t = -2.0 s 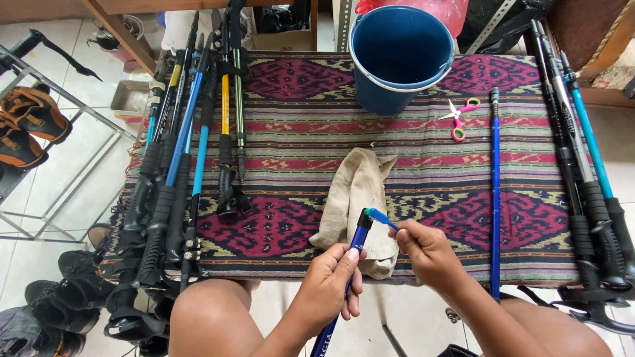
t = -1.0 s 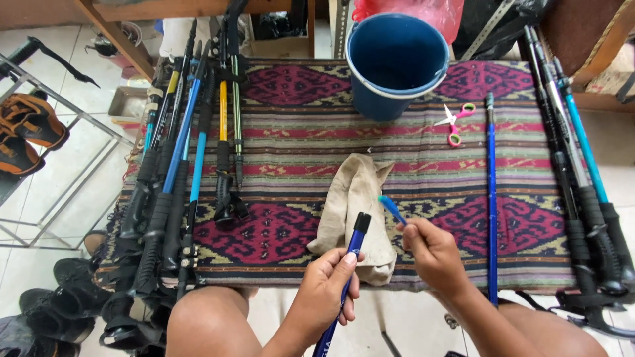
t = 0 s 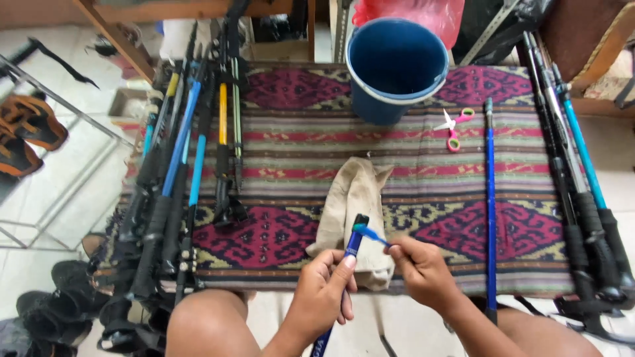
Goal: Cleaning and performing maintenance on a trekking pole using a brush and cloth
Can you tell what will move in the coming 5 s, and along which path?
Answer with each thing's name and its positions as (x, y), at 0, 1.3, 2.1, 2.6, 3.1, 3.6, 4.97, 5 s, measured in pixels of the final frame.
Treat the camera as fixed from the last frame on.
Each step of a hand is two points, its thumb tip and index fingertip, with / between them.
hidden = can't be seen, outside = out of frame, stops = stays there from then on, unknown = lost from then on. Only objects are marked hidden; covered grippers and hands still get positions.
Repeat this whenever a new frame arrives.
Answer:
blue trekking pole with black grip: (339, 294) (339, 290) (360, 294) (377, 299) (348, 295) (340, 305) (377, 242) (376, 242)
blue toothbrush: (381, 241) (402, 215) (434, 202) (434, 202) (434, 202) (435, 201) (410, 254) (418, 239)
beige cloth: (352, 213) (352, 213) (354, 220) (360, 229) (378, 224) stops
left hand: (349, 262)/(356, 265) (346, 260)/(360, 270) (373, 281)/(373, 292) (387, 288)/(389, 299) (364, 271)/(364, 275) (351, 256)/(361, 257) (375, 284)/(375, 276) (373, 285)/(372, 275)
right hand: (393, 251)/(386, 256) (409, 226)/(399, 231) (369, 249)/(366, 228) (381, 233)/(385, 249) (414, 214)/(413, 201) (441, 216)/(444, 200) (423, 259)/(418, 262) (428, 250)/(417, 246)

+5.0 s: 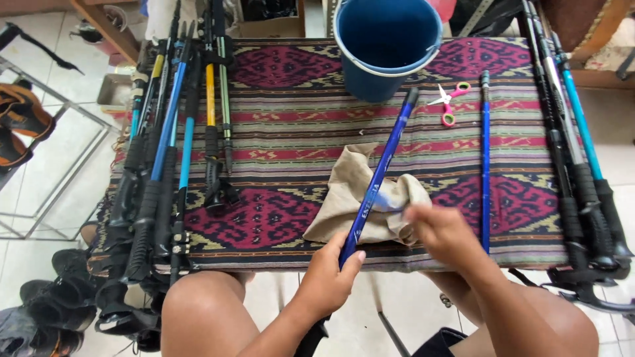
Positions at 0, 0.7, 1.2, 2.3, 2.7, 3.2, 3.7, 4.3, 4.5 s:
blue trekking pole with black grip: (362, 216) (354, 217) (365, 235) (361, 283) (363, 294) (307, 202) (295, 176) (296, 181) (297, 182)
blue toothbrush: (399, 208) (372, 244) (424, 190) (396, 341) (442, 266) (426, 72) (415, 69) (403, 66) (401, 72)
left hand: (359, 258)/(359, 249) (351, 264)/(354, 241) (355, 282)/(366, 260) (364, 322)/(379, 292) (365, 339)/(374, 302) (319, 232)/(325, 210) (312, 210)/(309, 185) (301, 193)/(308, 180) (310, 212)/(313, 186)
right hand: (415, 223)/(405, 220) (383, 248)/(389, 262) (435, 207)/(422, 203) (401, 295)/(408, 301) (450, 233)/(459, 233) (450, 96)/(444, 74) (398, 58)/(400, 60) (426, 87)/(431, 80) (421, 101)/(422, 97)

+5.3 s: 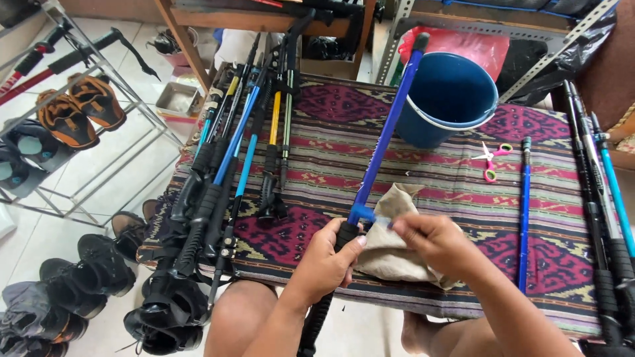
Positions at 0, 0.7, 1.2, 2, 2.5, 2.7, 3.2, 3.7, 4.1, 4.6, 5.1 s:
blue trekking pole with black grip: (363, 194) (365, 205) (367, 222) (365, 223) (363, 231) (360, 225) (363, 223) (366, 224) (370, 227) (376, 230) (375, 218)
blue toothbrush: (385, 221) (393, 213) (418, 182) (406, 210) (406, 197) (378, 243) (374, 247) (377, 244) (390, 227) (383, 246) (380, 250)
left hand: (361, 242)/(363, 234) (363, 250)/(360, 248) (368, 267)/(365, 266) (363, 267)/(358, 274) (366, 273)/(362, 273) (358, 271)/(353, 263) (355, 269)/(344, 259) (357, 271)/(343, 249) (359, 273)/(349, 252) (355, 278)/(351, 251) (363, 270)/(352, 255)
right hand: (397, 231)/(392, 238) (408, 227)/(400, 228) (426, 192)/(419, 203) (419, 223)/(406, 223) (422, 209)/(419, 216) (403, 252)/(397, 256) (389, 252)/(400, 261) (397, 254)/(397, 255) (414, 247)/(407, 242) (406, 260)/(402, 263) (395, 257)/(401, 265)

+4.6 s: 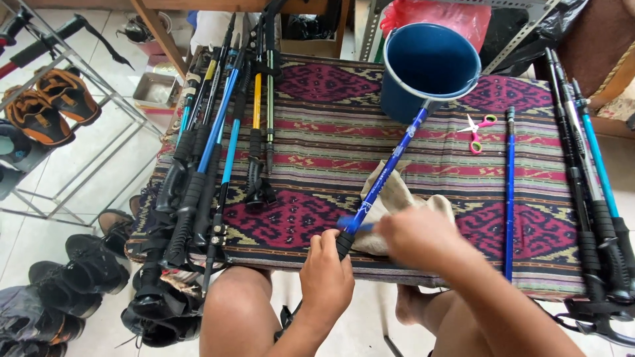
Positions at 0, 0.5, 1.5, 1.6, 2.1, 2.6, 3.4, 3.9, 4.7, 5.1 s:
blue trekking pole with black grip: (361, 212) (359, 200) (344, 209) (344, 209) (338, 207) (335, 200) (346, 199) (349, 209) (335, 197) (350, 197)
blue toothbrush: (369, 227) (365, 228) (367, 199) (369, 188) (354, 210) (347, 226) (355, 226) (378, 191) (455, 200) (483, 207)
beige cloth: (399, 203) (399, 203) (399, 203) (399, 203) (399, 203) (399, 203) (399, 203) (399, 203) (399, 203) (410, 219)
left hand: (344, 261)/(338, 235) (351, 252)/(339, 239) (358, 249)/(351, 253) (359, 249)/(354, 255) (348, 255)/(352, 255) (343, 259)/(347, 256) (350, 235)/(353, 239) (352, 244)/(355, 245) (347, 222)/(348, 228) (341, 210)/(358, 229)
right hand: (392, 239)/(389, 243) (381, 237)/(388, 244) (390, 209)/(387, 209) (385, 196)/(398, 206) (394, 227)/(382, 224) (379, 241)/(374, 240) (375, 241)/(386, 251) (398, 205)/(395, 209) (444, 184)/(458, 189) (408, 191)/(408, 185)

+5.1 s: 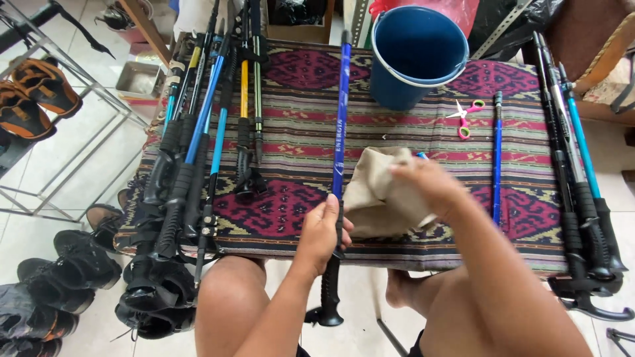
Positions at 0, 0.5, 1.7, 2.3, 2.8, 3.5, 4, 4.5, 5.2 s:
blue trekking pole with black grip: (337, 180) (372, 188) (390, 181) (406, 231) (361, 181) (420, 226) (360, 185) (380, 204) (420, 250)
beige cloth: (387, 193) (375, 192) (414, 173) (444, 140) (348, 185) (428, 143) (366, 183) (378, 181) (437, 153)
left hand: (329, 193)/(346, 212) (357, 204)/(372, 238) (380, 237)/(379, 243) (394, 273)/(380, 275) (356, 226)/(361, 243) (401, 272)/(402, 287) (365, 229)/(364, 236) (380, 254)/(370, 256) (404, 307)/(402, 318)
right hand: (395, 173)/(396, 168) (364, 171)/(364, 170) (384, 165)/(386, 156) (481, 117)/(480, 118) (356, 178)/(352, 159) (481, 111)/(471, 114) (342, 205)/(344, 196) (388, 148)/(385, 151) (499, 106)/(488, 112)

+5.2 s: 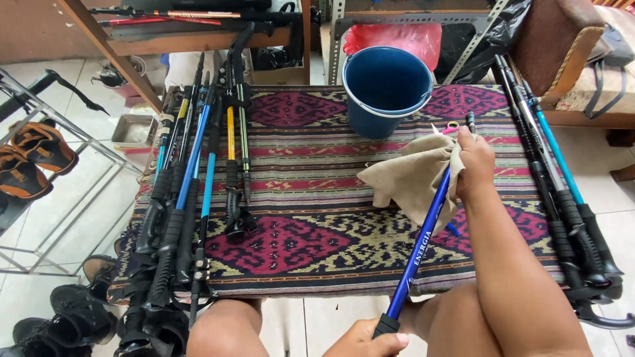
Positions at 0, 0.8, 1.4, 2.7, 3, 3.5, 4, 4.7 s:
blue trekking pole with black grip: (409, 276) (277, 209) (267, 244) (287, 246) (286, 245) (283, 244) (289, 246) (284, 256)
blue toothbrush: (451, 228) (451, 228) (451, 228) (413, 100) (377, 94) (406, 98) (358, 187) (326, 232)
beige cloth: (415, 178) (387, 194) (363, 207) stops
left hand: (399, 337)/(398, 348) (308, 252)/(324, 267) (334, 263)/(334, 256) (295, 246)/(290, 239) (296, 245)/(291, 243) (294, 242)/(289, 242) (297, 246)/(293, 238) (297, 250)/(295, 243)
right hand: (467, 129)/(459, 135) (385, 184)/(382, 175) (346, 233)/(337, 217) (435, 119)/(437, 115) (394, 98)/(392, 100) (423, 106)/(421, 108) (376, 197)/(365, 183) (355, 237)/(336, 220)

